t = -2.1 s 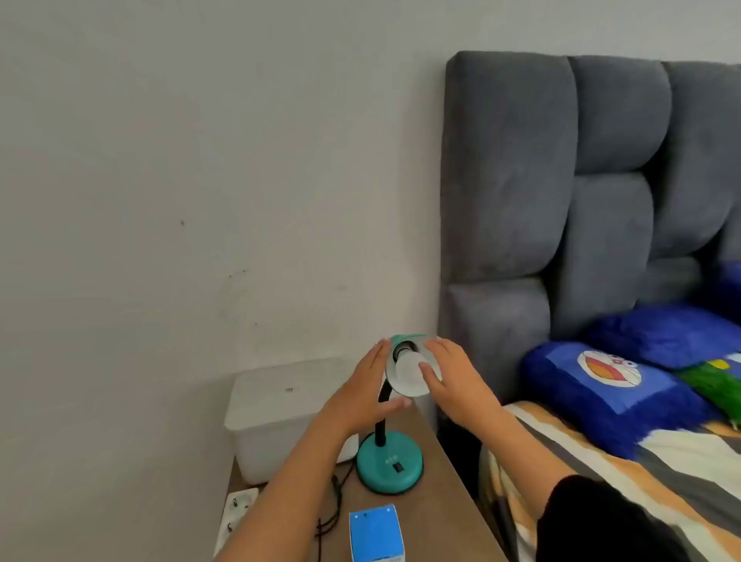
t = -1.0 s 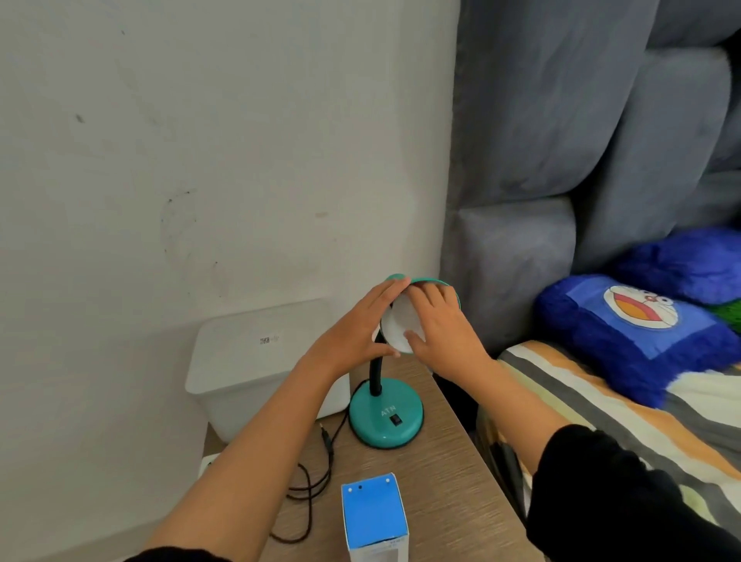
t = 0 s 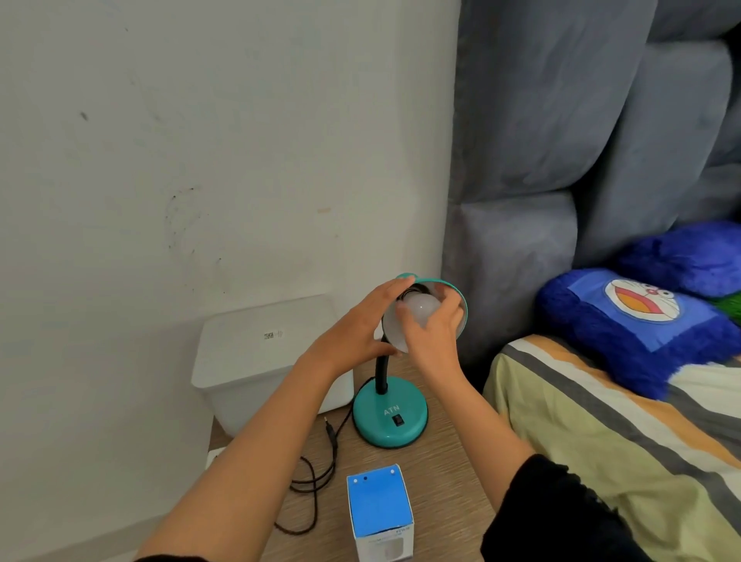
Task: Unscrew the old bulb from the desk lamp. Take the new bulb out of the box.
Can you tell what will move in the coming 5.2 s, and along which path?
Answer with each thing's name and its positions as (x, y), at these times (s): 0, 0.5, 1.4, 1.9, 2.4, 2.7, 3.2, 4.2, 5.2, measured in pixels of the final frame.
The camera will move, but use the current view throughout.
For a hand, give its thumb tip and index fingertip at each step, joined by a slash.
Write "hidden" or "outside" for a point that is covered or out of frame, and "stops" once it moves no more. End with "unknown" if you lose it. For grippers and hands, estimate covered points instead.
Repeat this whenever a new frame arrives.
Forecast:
white bulb with narrow neck: (421, 309) (420, 305) (419, 308) (415, 308) (413, 308) (429, 313) (470, 448) (443, 552) outside
left hand: (404, 350)/(412, 277) (402, 350)/(410, 276) (402, 348)/(407, 275) (401, 349)/(405, 276) (401, 351)/(407, 271) (400, 347)/(404, 270) (393, 464)/(372, 419) (393, 538)/(361, 463) (393, 541)/(364, 464)
right hand: (398, 304)/(433, 283) (399, 303)/(429, 280) (398, 296)/(426, 282) (392, 305)/(421, 284) (394, 322)/(411, 283) (406, 325)/(426, 284) (431, 434)/(454, 385) (422, 483)/(427, 446) (387, 523)/(377, 464)

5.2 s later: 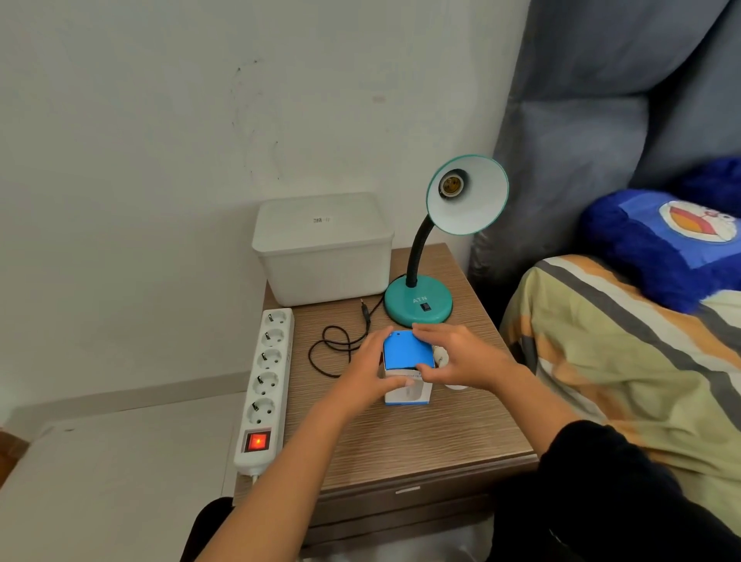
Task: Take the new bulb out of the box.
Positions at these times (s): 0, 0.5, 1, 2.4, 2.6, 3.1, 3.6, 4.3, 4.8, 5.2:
white LED bulb with wide body: hidden (405, 356) (405, 356) (410, 348) (410, 346) (437, 348) (451, 365) (439, 306) (445, 346) (437, 347)
left hand: (416, 379)/(396, 326) (415, 379)/(382, 304) (420, 382)/(381, 304) (416, 379)/(378, 313) (415, 380)/(379, 312) (418, 382)/(384, 311) (415, 384)/(384, 311) (415, 382)/(385, 318) (412, 380)/(384, 325) (393, 355)/(382, 331)
right hand: (413, 364)/(408, 325) (419, 309)/(412, 302) (423, 304)/(422, 289) (397, 342)/(392, 325) (395, 362)/(392, 328) (421, 362)/(430, 340) (429, 369)/(442, 363) (416, 291)/(427, 290) (420, 349)/(423, 335) (414, 355)/(422, 336)

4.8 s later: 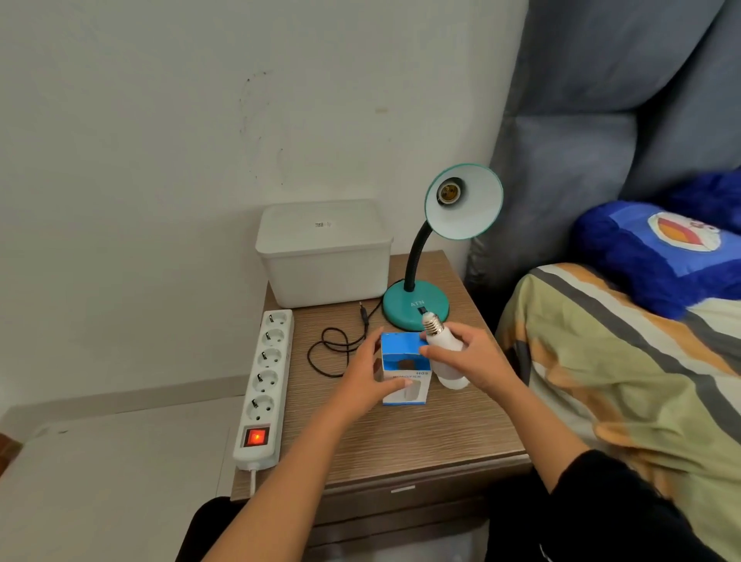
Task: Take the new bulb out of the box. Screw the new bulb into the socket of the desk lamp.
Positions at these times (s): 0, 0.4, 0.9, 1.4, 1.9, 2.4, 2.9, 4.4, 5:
white LED bulb with wide body: (443, 346) (436, 348) (439, 351) (461, 311) (470, 207) (460, 203) (456, 199) (465, 199) (460, 203)
left hand: (411, 380)/(384, 326) (392, 355)/(382, 332) (389, 356)/(380, 334) (388, 326)/(384, 301) (451, 241)/(450, 165) (453, 231)/(457, 162) stops
right hand: (419, 349)/(422, 336) (413, 356)/(421, 337) (414, 361)/(426, 343) (435, 306)/(446, 306) (455, 209)/(469, 198) (457, 208)/(470, 202) (443, 215)/(467, 185) (447, 200)/(475, 177) (446, 206)/(464, 179)

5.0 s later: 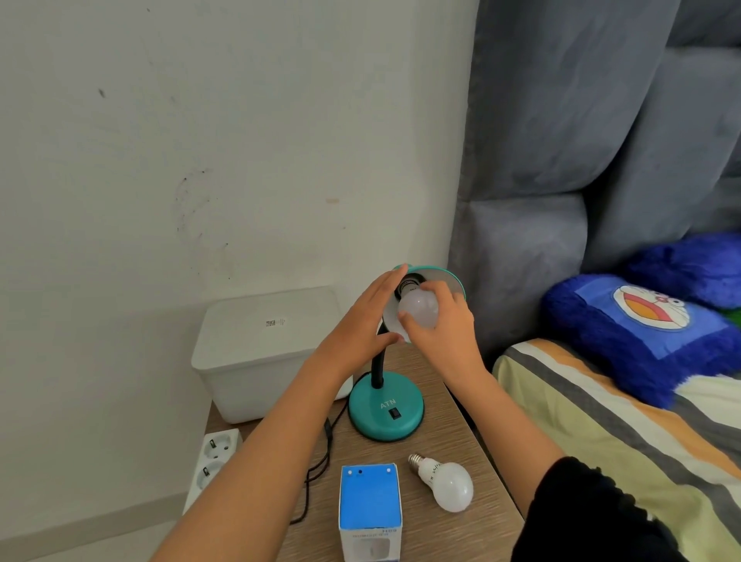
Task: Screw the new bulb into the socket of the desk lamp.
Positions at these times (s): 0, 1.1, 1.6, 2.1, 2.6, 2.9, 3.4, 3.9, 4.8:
white LED bulb with wide body: (418, 307) (419, 297) (420, 299) (423, 296) (425, 292) (422, 298) (413, 302) (422, 300) (426, 293)
right hand: (403, 310)/(419, 278) (401, 295)/(431, 269) (404, 300)/(427, 278) (410, 295)/(434, 276) (407, 300)/(432, 272) (403, 302)/(439, 285) (399, 315)/(418, 272) (405, 295)/(436, 282) (412, 292)/(439, 284)

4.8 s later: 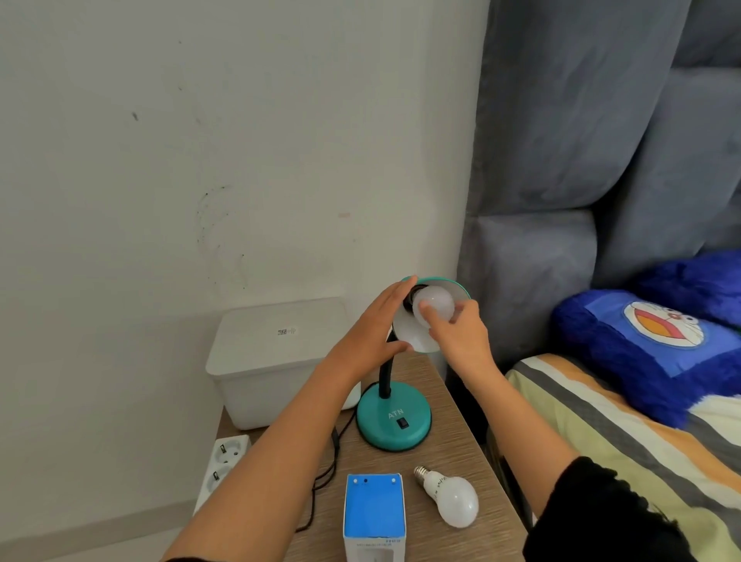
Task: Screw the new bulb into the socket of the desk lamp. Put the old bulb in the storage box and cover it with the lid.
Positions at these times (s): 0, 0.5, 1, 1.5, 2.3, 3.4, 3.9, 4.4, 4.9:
white LED bulb with wide body: (433, 305) (425, 315) (431, 317) (432, 312) (424, 318) (380, 326) (428, 317) stops
white storage box lid: (284, 334) (284, 334) (284, 334) (284, 334) (284, 334) (284, 334) (284, 334) (280, 332) (265, 329)
left hand: (415, 347)/(414, 276) (415, 345)/(414, 276) (415, 346)/(415, 276) (415, 346)/(414, 276) (416, 346)/(415, 276) (360, 349)/(357, 294) (256, 359)/(243, 336) (234, 351)/(229, 337) (188, 349)/(183, 324)
right hand: (419, 304)/(446, 297) (412, 315)/(438, 294) (411, 316)/(446, 288) (418, 313)/(444, 298) (408, 327)/(428, 290) (376, 325)/(387, 298) (336, 360)/(346, 351) (331, 327)/(347, 323) (323, 329)/(358, 306)

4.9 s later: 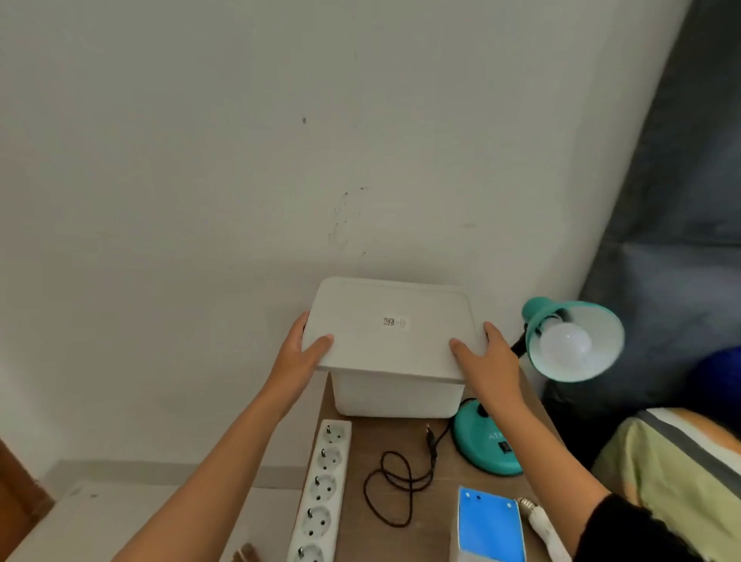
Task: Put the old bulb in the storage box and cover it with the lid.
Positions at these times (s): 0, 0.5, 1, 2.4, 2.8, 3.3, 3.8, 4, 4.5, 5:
white bulb with narrow neck: (546, 530) (546, 530) (546, 530) (533, 514) (563, 529) (506, 443) (449, 336) (439, 338) (420, 348) (429, 349)
white storage box lid: (394, 327) (461, 541) outside outside stops
left hand: (331, 334)/(326, 310) outside/(349, 559) outside outside/(390, 525) outside/(382, 543) (402, 502)/(382, 486) (402, 357)/(391, 362) (397, 347)/(388, 354) (394, 354)/(386, 357) (397, 333)/(388, 334)
right hand: (453, 337)/(485, 319) outside outside (545, 544)/(542, 498) (556, 549)/(572, 510) (493, 453)/(509, 421) (440, 344)/(451, 326) (430, 341)/(440, 331) (414, 345)/(427, 338) (448, 329)/(452, 325)

